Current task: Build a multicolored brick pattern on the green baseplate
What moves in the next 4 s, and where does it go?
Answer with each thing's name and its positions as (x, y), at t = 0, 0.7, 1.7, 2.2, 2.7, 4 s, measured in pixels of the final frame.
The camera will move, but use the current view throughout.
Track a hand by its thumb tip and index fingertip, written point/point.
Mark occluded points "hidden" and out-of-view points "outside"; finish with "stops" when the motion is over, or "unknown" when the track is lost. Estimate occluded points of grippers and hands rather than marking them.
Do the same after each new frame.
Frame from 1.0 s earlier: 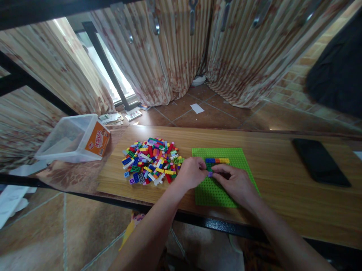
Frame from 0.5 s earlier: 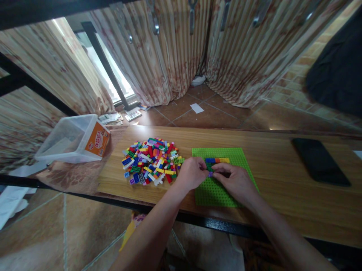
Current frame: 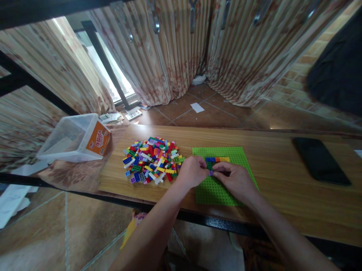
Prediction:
left hand: (206, 171)/(207, 171) (206, 171)/(208, 171) (208, 168)/(207, 170) (210, 161)/(205, 169) (212, 163)/(205, 168) (214, 162)/(206, 169)
right hand: (213, 172)/(211, 171) (215, 173)/(213, 171) (219, 167)/(215, 166) (206, 174)/(215, 176) (207, 173)/(214, 175) (205, 180)/(205, 179)

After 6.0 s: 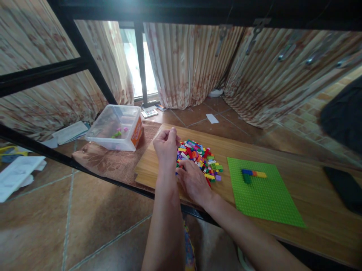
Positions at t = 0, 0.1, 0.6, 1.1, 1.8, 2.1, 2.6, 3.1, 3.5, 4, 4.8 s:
gray brick: (179, 174) (179, 174) (179, 174) (179, 176) (186, 174) (248, 181) (245, 190) (244, 194) (255, 186) (253, 186) (247, 184)
left hand: (175, 128)/(177, 136) (175, 128)/(178, 135) (185, 133)/(185, 138) (174, 129)/(174, 135) (179, 129)/(177, 135) (220, 145)/(218, 148) (242, 184)/(245, 182) (241, 181)/(245, 183) (261, 187)/(259, 186) (257, 192)/(254, 196) (247, 187)/(245, 192)
right hand: (178, 173)/(175, 174) (179, 171)/(175, 171) (240, 169)/(231, 169) (178, 181)/(180, 176) (188, 169)/(184, 172) (253, 180)/(244, 181) (260, 185)/(252, 187) (248, 199)/(243, 194) (260, 186)/(250, 183) (257, 184)/(250, 181) (251, 183)/(247, 183)

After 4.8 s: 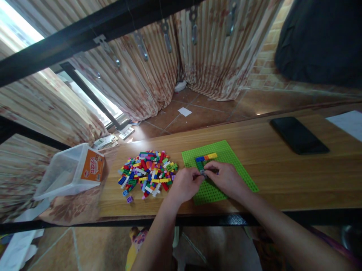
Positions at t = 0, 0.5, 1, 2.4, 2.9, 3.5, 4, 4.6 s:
left hand: (201, 177)/(202, 183) (199, 174)/(201, 182) (197, 175)/(201, 180) (202, 178)/(201, 157) (201, 178)/(198, 156) (198, 179)/(197, 160) stops
right hand: (206, 171)/(203, 172) (206, 172)/(203, 170) (208, 171)/(202, 166) (221, 164)/(217, 148) (221, 162)/(219, 156) (222, 158)/(216, 153) (222, 158)/(216, 153) (223, 160)/(218, 151)

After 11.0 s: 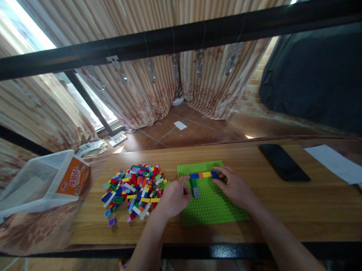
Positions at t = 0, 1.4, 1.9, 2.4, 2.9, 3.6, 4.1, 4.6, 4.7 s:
left hand: (187, 196)/(192, 180) (208, 194)/(215, 178) (207, 196)/(215, 177) (208, 196)/(215, 178) (209, 195)/(215, 179) (195, 181)/(198, 167) (207, 190)/(215, 176) stops
right hand: (215, 179)/(212, 170) (218, 178)/(210, 171) (218, 178)/(210, 172) (218, 178)/(210, 172) (216, 178)/(211, 172) (220, 173)/(216, 172) (218, 176)/(213, 175) stops

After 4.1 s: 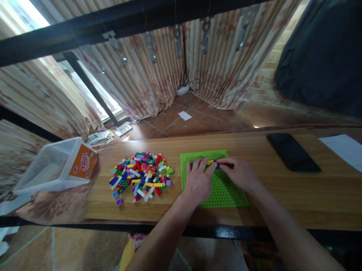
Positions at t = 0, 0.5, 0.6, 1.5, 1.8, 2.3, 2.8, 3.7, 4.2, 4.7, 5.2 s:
left hand: (208, 177)/(217, 164) (209, 177)/(217, 164) (209, 178)/(216, 165) (195, 165)/(197, 151) (190, 164)/(192, 150) (183, 160)/(186, 150) (144, 167)/(148, 164) (119, 178)/(125, 168) (129, 189)/(129, 176) (130, 182)/(132, 170) (121, 172)/(121, 165)
right hand: (220, 164)/(215, 164) (220, 165)/(214, 165) (220, 165)/(214, 165) (218, 167)/(215, 161) (217, 167)/(214, 162) (218, 167)/(217, 160) (217, 167)/(216, 165) (212, 169)/(210, 167) unknown

